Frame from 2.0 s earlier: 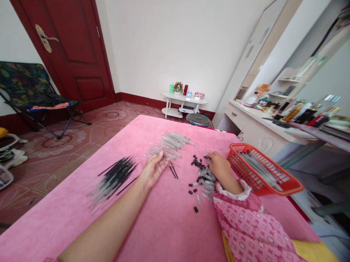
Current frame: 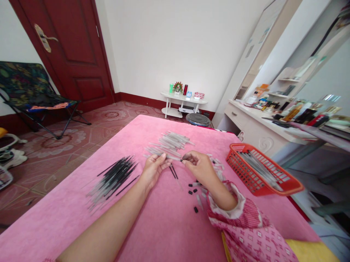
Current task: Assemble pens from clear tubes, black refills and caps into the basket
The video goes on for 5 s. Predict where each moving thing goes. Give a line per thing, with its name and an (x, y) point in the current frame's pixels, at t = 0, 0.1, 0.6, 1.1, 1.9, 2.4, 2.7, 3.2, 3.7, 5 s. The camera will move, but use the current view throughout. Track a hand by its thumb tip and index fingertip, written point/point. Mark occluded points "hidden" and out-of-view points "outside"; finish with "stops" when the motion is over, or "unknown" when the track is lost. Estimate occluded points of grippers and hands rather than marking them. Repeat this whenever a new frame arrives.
clear pen tube: (166, 157) (166, 157) (167, 158) (168, 159) (168, 158) (169, 159) (168, 159) (168, 158) (167, 158) (171, 165)
small black end cap: (182, 160) (182, 160) (181, 160) (183, 161) (183, 161) (182, 163) (181, 163) (181, 163) (181, 163) (164, 181)
clear pen cap: hidden hidden hidden hidden hidden hidden hidden (195, 178) (193, 170) (195, 148)
left hand: (166, 155)/(166, 155) (167, 156)/(166, 155) (167, 156)/(166, 155) (168, 158)/(167, 156) (169, 158)/(168, 156) (169, 158)/(169, 156) (168, 157)/(168, 156) (169, 157)/(167, 156) (168, 157)/(168, 157) (173, 159)/(180, 163)
right hand: (185, 162)/(182, 160) (186, 161)/(183, 160) (183, 162)/(183, 162) (185, 158)/(184, 168) (184, 159)/(185, 169) (186, 164)/(188, 171) (200, 191)/(202, 190) (199, 184)/(197, 182) (194, 170)/(191, 171) (195, 150)/(194, 150)

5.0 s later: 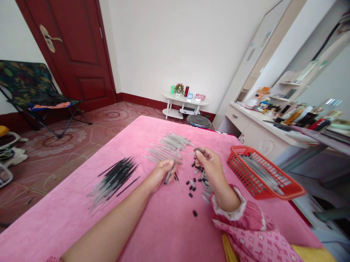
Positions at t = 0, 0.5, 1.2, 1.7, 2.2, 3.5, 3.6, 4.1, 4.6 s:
clear pen tube: (172, 167) (182, 165) (181, 168) (182, 169) (197, 155) hidden hidden hidden hidden
clear pen cap: (197, 150) (195, 154) (193, 163) (194, 164) (214, 149) hidden hidden hidden hidden
black pen refill: (176, 178) (176, 178) (176, 178) (176, 178) (176, 178) (176, 178) (176, 178) (180, 174) (191, 162)
left hand: (174, 161)/(181, 164) (179, 165)/(184, 171) (179, 171)/(178, 175) (179, 172)/(180, 174) (164, 154)/(170, 162) (166, 165)/(170, 164) (166, 165)/(169, 164) (166, 165)/(169, 164) (164, 159)/(168, 156)
right hand: (197, 151)/(195, 151) (194, 155)/(193, 155) (190, 162)/(192, 169) (190, 161)/(195, 169) (208, 150)/(209, 151) (188, 175)/(187, 175) (181, 184)/(184, 182) (188, 181)/(187, 181) (204, 167)/(201, 168)

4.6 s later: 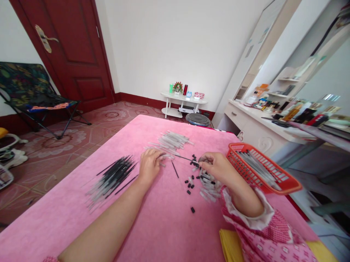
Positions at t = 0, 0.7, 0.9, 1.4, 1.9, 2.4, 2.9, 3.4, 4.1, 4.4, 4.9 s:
clear pen tube: (162, 155) (164, 156) (165, 159) (166, 157) (167, 159) (172, 163) (174, 165) stops
black pen refill: (187, 159) (187, 161) (186, 163) (168, 157) (169, 158) hidden hidden hidden hidden hidden hidden
small black end cap: hidden hidden hidden hidden (194, 174) (187, 162) (185, 163) stops
left hand: (162, 157)/(166, 155) (163, 158)/(168, 156) (168, 161)/(173, 159) (169, 160)/(174, 158) (170, 161)/(174, 158) (175, 164)/(180, 162) (175, 166)/(180, 164) stops
right hand: (202, 164)/(198, 165) (203, 165)/(200, 166) (201, 165)/(198, 166) (194, 166)/(192, 166) (198, 178)/(195, 178) (189, 163)/(187, 161) (188, 164)/(186, 162) (188, 164)/(186, 162) (187, 164)/(185, 165) (186, 163)/(187, 169) (187, 164)/(188, 171)

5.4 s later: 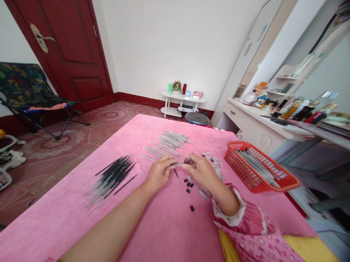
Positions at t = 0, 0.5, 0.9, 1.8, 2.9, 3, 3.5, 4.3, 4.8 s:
clear pen tube: (174, 164) (174, 165) (162, 153) (160, 154) (171, 156) (173, 157) (175, 161) (174, 159) (160, 155)
small black end cap: (183, 164) (185, 164) (166, 146) (152, 145) (176, 149) (180, 151) (183, 156) (181, 153) (145, 151)
clear pen cap: hidden hidden hidden hidden (194, 154) (194, 154) (195, 151) (192, 153) (185, 160)
left hand: (173, 166)/(181, 163) (174, 165)/(181, 163) (166, 156)/(167, 151) (164, 153)/(163, 151) (173, 158)/(175, 155) (175, 160)/(178, 157) (177, 163)/(180, 159) (176, 161)/(179, 160) (157, 153)/(156, 151)
right hand: (184, 165)/(185, 167) (187, 163)/(188, 170) (200, 157)/(200, 161) (197, 164)/(193, 161) (196, 157)/(192, 151) (195, 156)/(192, 151) (195, 154)/(193, 148) (195, 153)/(196, 151) (186, 159)/(189, 160)

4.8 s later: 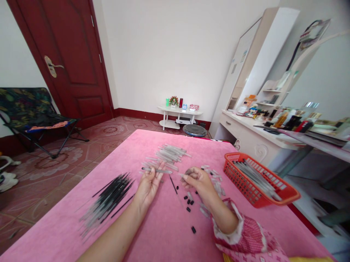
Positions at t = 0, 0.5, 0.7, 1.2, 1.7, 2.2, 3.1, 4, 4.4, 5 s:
clear pen tube: (158, 171) (164, 173) (165, 174) (167, 174) (166, 175) (167, 176) (220, 152) hidden hidden hidden
small black end cap: (143, 168) (149, 169) (149, 170) (151, 172) (149, 173) (149, 172) hidden hidden hidden hidden
clear pen tube: hidden hidden hidden hidden hidden hidden hidden hidden (162, 171) (168, 164)
left hand: (156, 169)/(154, 168) (161, 170)/(161, 167) (162, 170)/(161, 168) (166, 172)/(167, 171) (166, 173)/(166, 172) (168, 176)/(167, 176) (165, 170)/(170, 174) (147, 166)/(154, 171) (156, 167)/(160, 171) (160, 169)/(163, 167)
right hand: (184, 175)/(187, 176) (182, 176)/(186, 176) (181, 177)/(184, 177) (185, 177)/(182, 176) (185, 176)/(184, 176) (184, 178)/(185, 180) (222, 160)/(221, 158) (162, 182)/(160, 178) (172, 175)/(170, 173) (181, 162)/(179, 159)

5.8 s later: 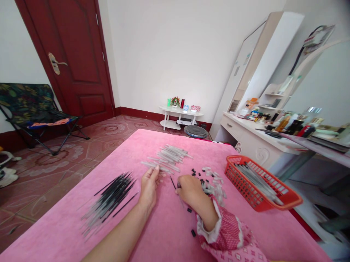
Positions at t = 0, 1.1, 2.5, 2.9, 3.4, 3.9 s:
clear pen tube: (155, 167) (154, 165) (163, 170) (160, 170) (159, 169) (163, 171)
black pen refill: (174, 186) (179, 178) (181, 177) (171, 169) (164, 171) hidden
small black end cap: hidden hidden hidden hidden (186, 179) (177, 171)
left hand: (160, 167)/(161, 168) (157, 165)/(157, 165) (167, 170)/(166, 171) (162, 169)/(162, 169) (160, 169)/(160, 169) (163, 169)/(163, 169)
right hand: (178, 189)/(180, 187) (188, 183)/(183, 184) (191, 181)/(187, 183) (191, 168)/(191, 171) (191, 182)/(187, 180) (181, 173)/(176, 170)

